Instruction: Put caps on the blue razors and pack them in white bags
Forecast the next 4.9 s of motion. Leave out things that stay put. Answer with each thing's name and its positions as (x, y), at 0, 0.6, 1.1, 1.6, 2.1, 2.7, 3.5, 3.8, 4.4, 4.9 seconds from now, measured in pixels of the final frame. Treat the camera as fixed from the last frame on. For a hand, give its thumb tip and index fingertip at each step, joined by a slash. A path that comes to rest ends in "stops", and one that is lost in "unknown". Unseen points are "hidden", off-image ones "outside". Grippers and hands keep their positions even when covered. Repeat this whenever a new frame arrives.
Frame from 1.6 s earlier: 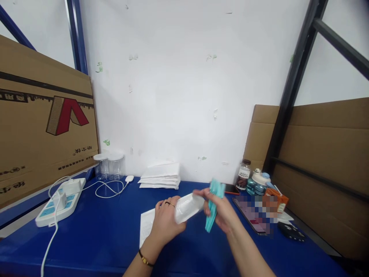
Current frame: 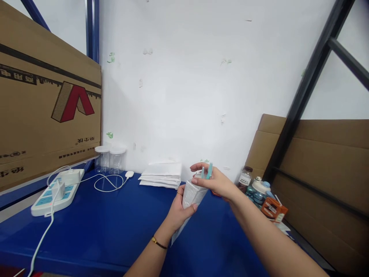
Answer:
white padded bag: (187, 206) (189, 207) (197, 213) (194, 228) (195, 226) (207, 217) (199, 196) (195, 189) stops
left hand: (197, 204)/(190, 184) (188, 200)/(194, 186) (186, 213)/(187, 199) (184, 258)/(187, 256) (186, 261)/(190, 263) (184, 210)/(176, 195) (174, 200)/(175, 198) (174, 202)/(176, 198) (172, 185)/(173, 187) (162, 180)/(163, 180)
right hand: (195, 179)/(193, 168) (205, 190)/(202, 185) (206, 227)/(203, 228) (204, 260)/(200, 256) (191, 268)/(196, 264) (231, 214)/(225, 214) (201, 201)/(196, 193) (196, 195)/(191, 188) (205, 185)/(201, 184) (206, 188)/(204, 186)

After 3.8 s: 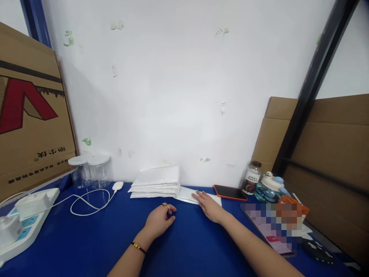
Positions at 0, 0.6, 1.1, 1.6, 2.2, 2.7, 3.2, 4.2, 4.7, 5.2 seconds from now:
white padded bag: (197, 197) (198, 198) (199, 199) (190, 193) (197, 191) stops
stack of white padded bags: (156, 182) (156, 182) (155, 182) (142, 183) (138, 184) (144, 181) stops
white padded bag: hidden hidden hidden (143, 174) (140, 174) (172, 192) (193, 182) (160, 202) stops
left hand: (173, 217)/(176, 212) (169, 196)/(170, 198) (157, 190)/(158, 190) (141, 190)/(142, 191) (156, 193)/(155, 193) (167, 186)/(173, 179) (207, 179)/(200, 170) (148, 191)/(151, 185) (150, 193)/(155, 187) (157, 195)/(162, 189)
right hand: (200, 203)/(193, 194) (208, 189)/(203, 187) (210, 193)/(207, 189) (199, 203)/(188, 191) (162, 175)/(159, 174) (199, 192)/(195, 189) (205, 198)/(199, 200) (202, 206)/(202, 212) (195, 211)/(192, 206) (185, 222)/(183, 213)

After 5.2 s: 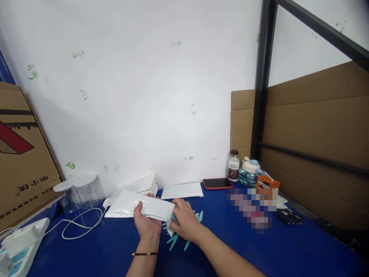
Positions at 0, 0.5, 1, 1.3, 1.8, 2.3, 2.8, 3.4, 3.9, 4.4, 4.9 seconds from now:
white padded bag: (144, 207) (105, 222) (102, 233) (100, 241) (105, 233) stops
blue razor: hidden hidden hidden hidden (184, 220) (181, 212) (173, 205) stops
blue razor: hidden hidden hidden hidden hidden hidden hidden (178, 212) (158, 210) hidden hidden
blue razor: hidden hidden hidden hidden hidden hidden hidden hidden (183, 223) (168, 209) hidden
left hand: (142, 202)/(147, 196) (108, 215)/(100, 215) unknown
right hand: (172, 221)/(169, 213) (190, 212)/(188, 210) (195, 248)/(179, 209) (179, 232)/(178, 219) (193, 214)/(192, 215) (191, 210)/(192, 212) (198, 205)/(196, 204) (192, 211)/(194, 211) (196, 225)/(198, 220) (201, 205)/(205, 205) (192, 222)/(195, 221)

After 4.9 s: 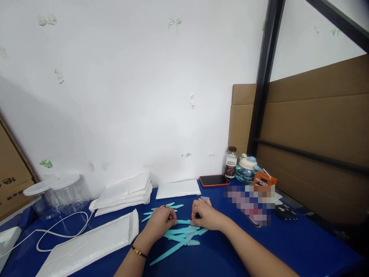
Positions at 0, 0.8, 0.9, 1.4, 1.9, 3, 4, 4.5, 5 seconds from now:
blue razor: hidden (182, 229) (182, 228) (191, 202) (182, 212) (164, 205) hidden hidden hidden
blue razor: (191, 233) (191, 233) (191, 233) (191, 233) (191, 233) (191, 233) (168, 203) hidden hidden
blue razor: (172, 249) (172, 249) (172, 249) (172, 249) (172, 249) (172, 249) (172, 249) (169, 241) (155, 223)
left hand: (176, 222)/(175, 222) (180, 234)/(177, 230) (179, 231)/(177, 230) (160, 213)/(159, 213) (176, 212)/(175, 214) (163, 208)/(163, 210) (164, 207)/(164, 210) (175, 221)/(175, 222) (161, 213)/(161, 213)
right hand: (191, 224)/(194, 222) (193, 232)/(194, 226) (192, 231)/(194, 226) (205, 204)/(208, 206) (196, 213)/(198, 213) (199, 200)/(203, 204) (203, 206)/(205, 207) (187, 240)/(190, 233) (201, 205)/(204, 204)

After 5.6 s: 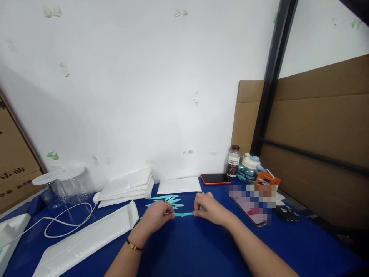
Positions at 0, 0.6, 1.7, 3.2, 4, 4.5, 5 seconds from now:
blue razor: (178, 215) (174, 207) (178, 240) stops
blue razor: hidden hidden (162, 207) (174, 206) (176, 211) (176, 214) (175, 232)
clear razor cap: (191, 213) (193, 200) (189, 228) stops
clear razor cap: hidden hidden (206, 199) (193, 199) (188, 205) (185, 211) (189, 223)
left hand: (174, 215)/(172, 217) (175, 206)/(176, 216) (160, 212)/(159, 208) (176, 208)/(174, 212) (176, 210)/(174, 214) (176, 215)/(176, 218) (161, 219)/(162, 217)
right hand: (195, 214)/(198, 212) (197, 198)/(197, 199) (208, 201)/(207, 204) (195, 196)/(197, 198) (193, 205)/(193, 206) (191, 212)/(190, 212) (196, 212)/(196, 212)

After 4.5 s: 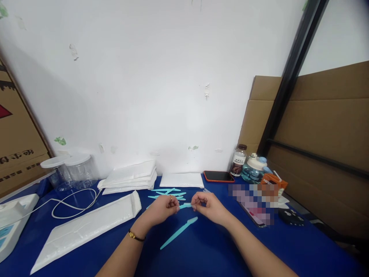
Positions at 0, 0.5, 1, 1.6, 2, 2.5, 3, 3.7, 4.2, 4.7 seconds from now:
blue razor: (179, 207) (176, 224) stops
blue razor: hidden (167, 209) (175, 203) (177, 204) (177, 203) (180, 213) (176, 221) stops
blue razor: hidden hidden hidden hidden hidden hidden (166, 202) (176, 199) (178, 208) (177, 210)
clear razor cap: (188, 205) (191, 217) (191, 217) (191, 217) (191, 217) hidden hidden hidden hidden hidden
clear razor cap: hidden (196, 208) (196, 197) (192, 198) (193, 197) (186, 212) (192, 220) stops
clear razor cap: hidden hidden hidden hidden hidden hidden (209, 195) (196, 197) (190, 206) (191, 207)
left hand: (179, 208)/(178, 211) (163, 210)/(164, 209) (174, 205)/(173, 206) (177, 206)/(175, 206) (177, 204)/(175, 205) (181, 213)/(180, 214) (164, 205)/(164, 204) (171, 201)/(171, 202) (175, 207)/(176, 208) (164, 202)/(166, 201)
right hand: (194, 206)/(193, 206) (198, 206)/(198, 207) (194, 197)/(195, 194) (194, 193)/(195, 198) (195, 197)/(194, 195) (189, 211)/(189, 209) (212, 197)/(211, 197) (199, 197)/(200, 200) (194, 204)/(194, 206) (212, 218)/(210, 215)

